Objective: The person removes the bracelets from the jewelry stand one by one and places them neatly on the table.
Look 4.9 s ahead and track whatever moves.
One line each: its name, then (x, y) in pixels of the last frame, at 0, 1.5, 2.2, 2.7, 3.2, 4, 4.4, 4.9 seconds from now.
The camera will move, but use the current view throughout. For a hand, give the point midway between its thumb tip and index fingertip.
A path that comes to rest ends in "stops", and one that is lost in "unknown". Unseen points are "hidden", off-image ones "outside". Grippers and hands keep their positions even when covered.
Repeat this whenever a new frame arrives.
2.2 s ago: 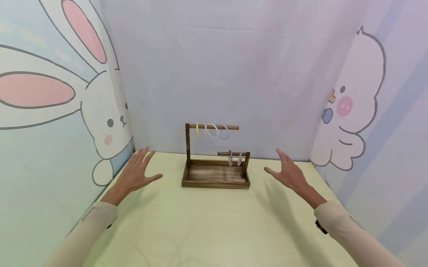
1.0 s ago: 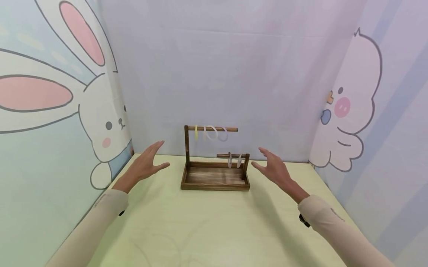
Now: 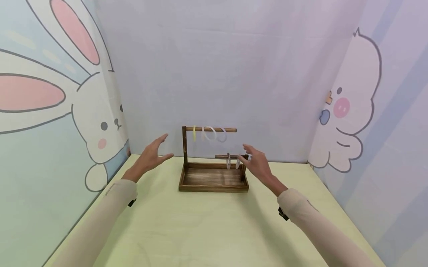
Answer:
pale lavender bangle: (221, 135) (221, 135) (221, 135) (221, 134) (222, 135) (228, 135) (232, 136) (237, 135)
left hand: (168, 146) (183, 134) stops
right hand: (241, 152) (226, 142) (221, 136) (222, 135) (225, 135) (231, 135) (237, 135) (241, 135)

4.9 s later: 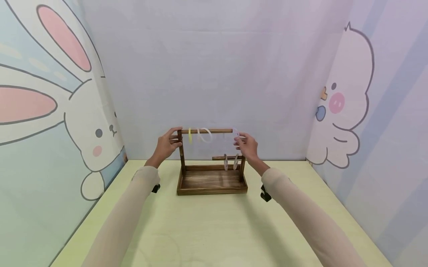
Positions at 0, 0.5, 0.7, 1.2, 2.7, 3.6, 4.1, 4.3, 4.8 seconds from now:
pale lavender bangle: (233, 136) (236, 135) (239, 135) (242, 138) (214, 157) (196, 177) (191, 187) (190, 192) (185, 200)
right hand: (238, 136) (243, 135) (246, 136) (249, 140) (220, 158) (203, 178) (197, 188) (196, 192) (189, 200)

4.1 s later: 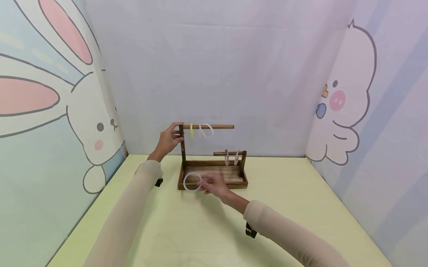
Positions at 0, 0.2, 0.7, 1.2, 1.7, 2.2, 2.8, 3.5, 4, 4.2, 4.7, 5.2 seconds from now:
pale lavender bangle: (193, 182) (191, 186) (186, 194) (183, 197) stops
right hand: (198, 182) (197, 186) (191, 194) (188, 196) (190, 196) (191, 195) (192, 195) (192, 196) (194, 197) (195, 198) (201, 197) (204, 188)

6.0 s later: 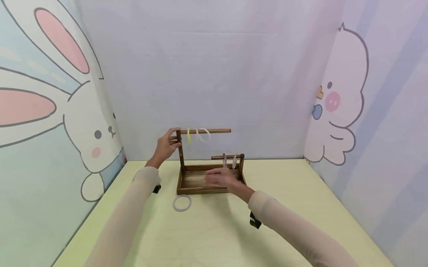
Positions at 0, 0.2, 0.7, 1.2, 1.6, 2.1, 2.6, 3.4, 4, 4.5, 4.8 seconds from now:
white bangle: (204, 135) (204, 135) (204, 135) (204, 135) (204, 135) (204, 135) (204, 135) (204, 135) (206, 136) (210, 135) (213, 135)
right hand: (205, 177) (205, 173) (208, 163) (213, 150) (215, 145) (215, 142) (210, 140) (208, 138) (209, 138) (214, 137) (219, 137)

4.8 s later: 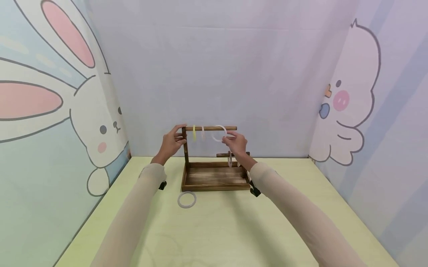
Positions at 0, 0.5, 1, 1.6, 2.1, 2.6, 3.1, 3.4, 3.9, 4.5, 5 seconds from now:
white bangle: (219, 133) (225, 134) (230, 133) (235, 133) (240, 135) (238, 139) (233, 143) (228, 146) (220, 152) (212, 164) (210, 173)
right hand: (224, 135) (231, 135) (236, 134) (241, 135) (245, 137) (244, 141) (239, 146) (234, 148) (227, 154) (219, 165) (216, 174)

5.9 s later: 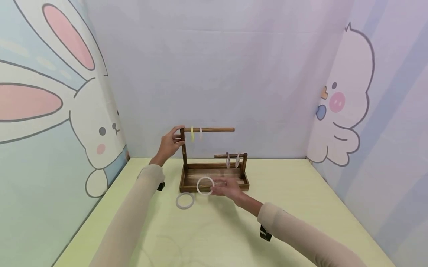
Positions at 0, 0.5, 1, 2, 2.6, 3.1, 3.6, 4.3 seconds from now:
white bangle: (205, 186) (203, 193) (203, 197) stops
right hand: (212, 187) (209, 193) (207, 198) (211, 199) (211, 200) (212, 200) (212, 197) (214, 189)

